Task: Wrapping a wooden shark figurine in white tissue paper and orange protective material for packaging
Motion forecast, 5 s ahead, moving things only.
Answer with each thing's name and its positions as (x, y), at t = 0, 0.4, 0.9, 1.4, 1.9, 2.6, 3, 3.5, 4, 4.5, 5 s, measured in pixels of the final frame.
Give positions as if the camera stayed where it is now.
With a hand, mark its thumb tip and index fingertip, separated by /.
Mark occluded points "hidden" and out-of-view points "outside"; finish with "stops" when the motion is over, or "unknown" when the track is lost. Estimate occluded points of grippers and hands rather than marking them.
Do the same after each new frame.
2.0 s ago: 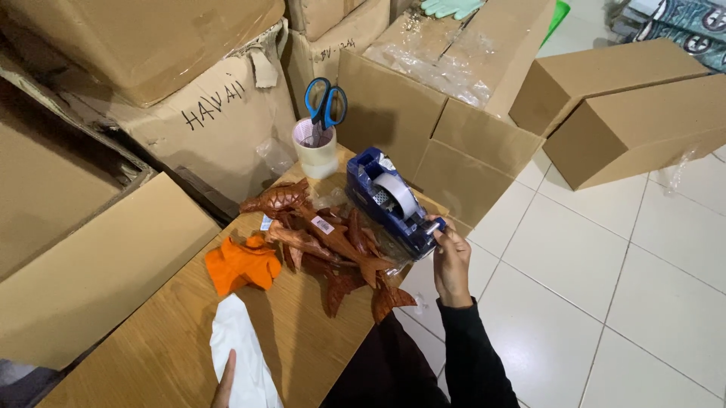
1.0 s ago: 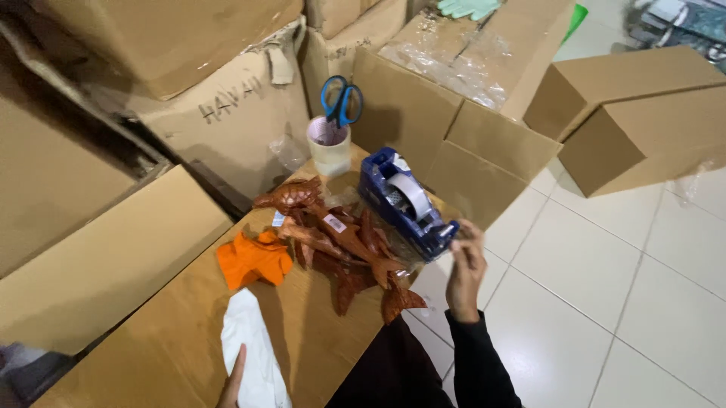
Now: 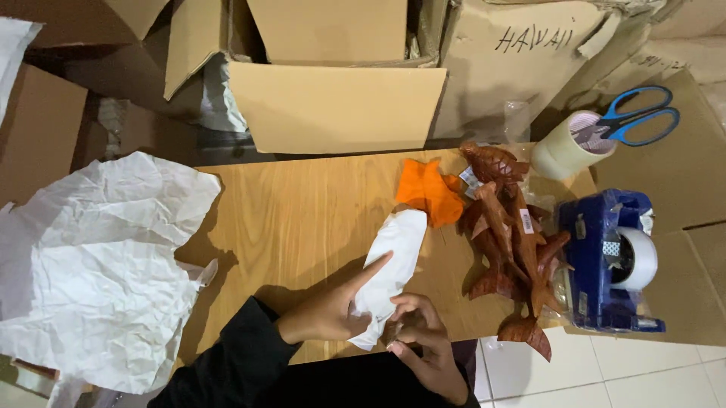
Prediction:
white paper-wrapped figurine: (389, 272) (392, 265) (389, 259) (396, 258) (401, 256) (394, 261) (397, 261) (396, 266) (397, 263) stops
left hand: (366, 316)/(392, 252) (370, 307)/(388, 287) (374, 301)/(386, 304) (355, 288)/(368, 274) (348, 283)/(357, 287) (347, 310)/(354, 302) (345, 308)/(345, 312) (341, 292)/(342, 291) (344, 284)/(344, 280) (348, 282)/(343, 275) (345, 280)/(335, 268)
right hand: (394, 340)/(391, 350) (394, 333)/(393, 349) (386, 327)/(392, 339) (372, 310)/(380, 319) (362, 304)/(372, 317) (354, 313)/(363, 327) (359, 311)/(367, 316) (361, 287)/(372, 290) (357, 279)/(371, 281) (352, 275)/(365, 277) (356, 276)/(366, 276)

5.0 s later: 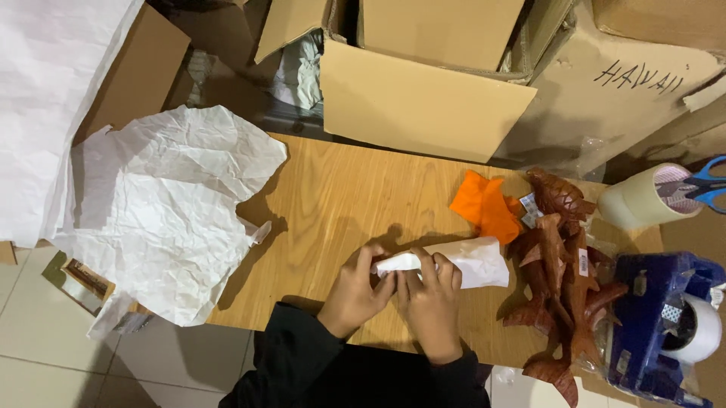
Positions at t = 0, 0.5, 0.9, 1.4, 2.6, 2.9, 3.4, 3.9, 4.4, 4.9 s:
white paper-wrapped figurine: (445, 264) (440, 258) (437, 259) (440, 265) (435, 282) (417, 278) (426, 270) (419, 285) (411, 290) (293, 284)
left hand: (389, 273)/(382, 259) (384, 270)/(379, 264) (390, 274)/(386, 253) (388, 273)/(396, 262) (387, 284)/(392, 272) (386, 276)/(380, 271) (386, 269)/(381, 267) (380, 295)/(384, 274) (377, 313)/(375, 283) (261, 332)/(264, 309)
right hand: (401, 272)/(410, 275) (405, 270)/(432, 272) (400, 271)/(428, 260) (400, 272)/(402, 255) (407, 282)/(403, 280) (429, 282)/(443, 253) (473, 270)/(483, 250) (475, 272)/(470, 261) (463, 269)/(470, 254) (437, 252)/(440, 237)

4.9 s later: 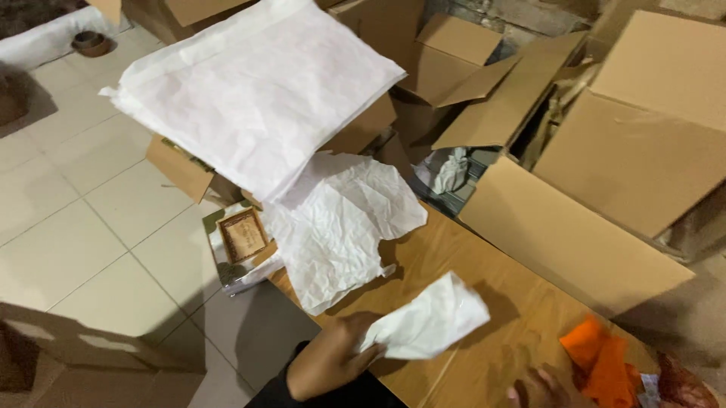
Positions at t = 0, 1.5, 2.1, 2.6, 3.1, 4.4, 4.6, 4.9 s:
white paper-wrapped figurine: (427, 322) (329, 257) (325, 268) (331, 271) (330, 277) (333, 234) stops
crumpled white tissue sheet: (338, 224) (530, 109) outside (270, 44) (263, 80) stops
white paper-wrapped figurine: hidden (362, 234) (362, 234) (362, 234) (359, 232) (378, 224) stops
left hand: (387, 345)/(393, 329) (303, 313)/(304, 275) (317, 309)/(300, 278) (325, 322)/(314, 285) (310, 330)/(307, 288) (317, 275)/(308, 232) (288, 263)/(270, 232) (287, 276)/(297, 274)
right hand: (522, 380)/(531, 366) (571, 201)/(596, 206) (340, 93)/(322, 67) (300, 123)/(289, 122) (347, 227)/(355, 195) (366, 238)/(389, 219) (386, 231)/(406, 207) (413, 292)/(424, 255)

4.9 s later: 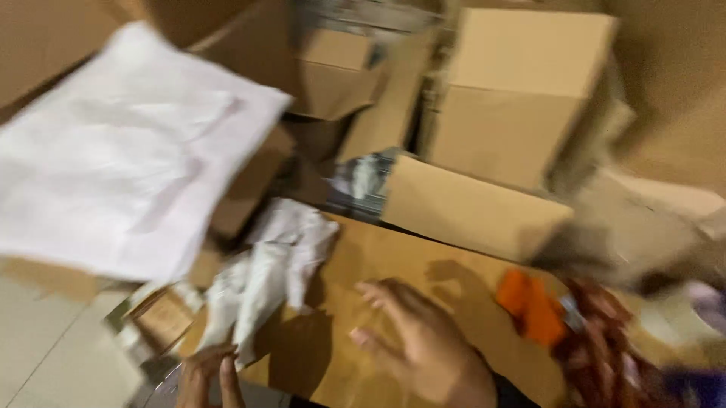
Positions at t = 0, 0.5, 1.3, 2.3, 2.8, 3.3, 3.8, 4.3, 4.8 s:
orange cloth: (531, 306) (531, 306) (531, 306) (521, 290) (528, 282) (419, 293) (426, 276) (445, 273) (428, 283)
wooden shark figurine: hidden (674, 407) (669, 405) (431, 294) (430, 300) (418, 329) (427, 315) (441, 307) (427, 321)
left hand: (224, 358)/(236, 350) (384, 344)/(389, 339) (472, 326)/(471, 324) (440, 281)/(434, 268) (441, 283)/(440, 285) (439, 283)/(443, 308) (422, 281)/(436, 319) (430, 279)/(447, 295) (435, 284)/(446, 294)
right hand: (355, 333)/(356, 290) (493, 402)/(515, 362) outside (502, 303)/(520, 287) (532, 287)/(540, 272) (428, 300)/(417, 280) (441, 292)/(427, 271) (459, 286)/(452, 261) (440, 302)/(430, 277)

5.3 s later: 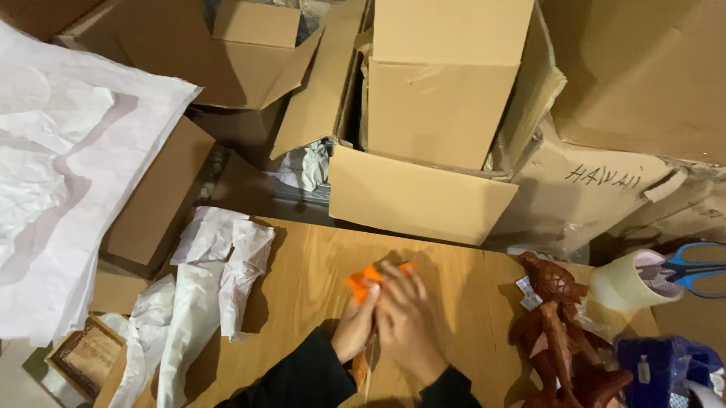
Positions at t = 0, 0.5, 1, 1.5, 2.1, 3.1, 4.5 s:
orange cloth: (372, 279) (388, 271) (380, 272) (412, 287) (417, 284) (411, 286) (373, 289)
wooden shark figurine: (365, 338) (374, 327) (369, 328) (392, 317) (385, 308) (388, 312) (362, 329)
left hand: (374, 288)/(391, 292) (384, 290)/(394, 282) (379, 288)/(390, 287) (413, 324)/(405, 297) (398, 312)/(398, 302) (406, 322)/(397, 297) (354, 279)/(386, 278)
right hand: (378, 299)/(366, 282) (395, 291)/(385, 265) (391, 296)/(387, 268) (424, 271)/(414, 279) (423, 274)/(411, 266) (423, 273)/(408, 277) (375, 302)/(368, 271)

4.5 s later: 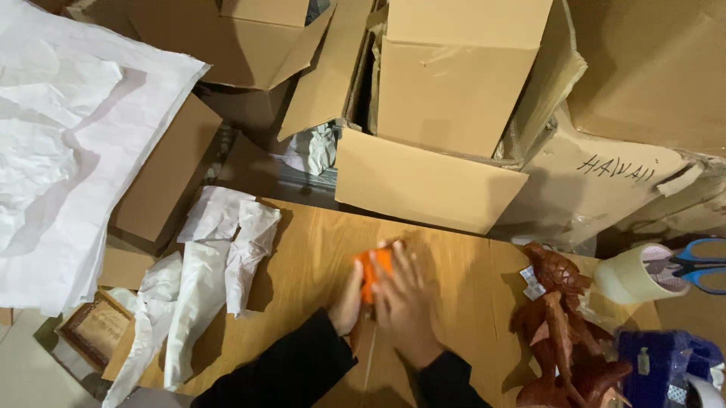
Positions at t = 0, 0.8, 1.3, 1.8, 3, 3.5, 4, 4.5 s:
orange cloth: (375, 272) (376, 283) (387, 279) (394, 275) (426, 279) (441, 275) (413, 275) (419, 274)
wooden shark figurine: (363, 312) (369, 305) (374, 301) (378, 303) (397, 295) (402, 299) (380, 292) (377, 302)
left hand: (356, 262)/(388, 262) (401, 297)/(396, 260) (394, 300)/(398, 274) (400, 304)/(398, 269) (408, 310)/(402, 273) (414, 314)/(411, 277) (386, 281)/(408, 288) (380, 274)/(394, 312)
right hand: (377, 285)/(371, 255) (387, 289)/(375, 270) (393, 283)/(389, 277) (401, 284)/(393, 278) (436, 261)/(424, 267) (453, 260)/(432, 257) (426, 269)/(424, 257) (411, 274)/(408, 257)

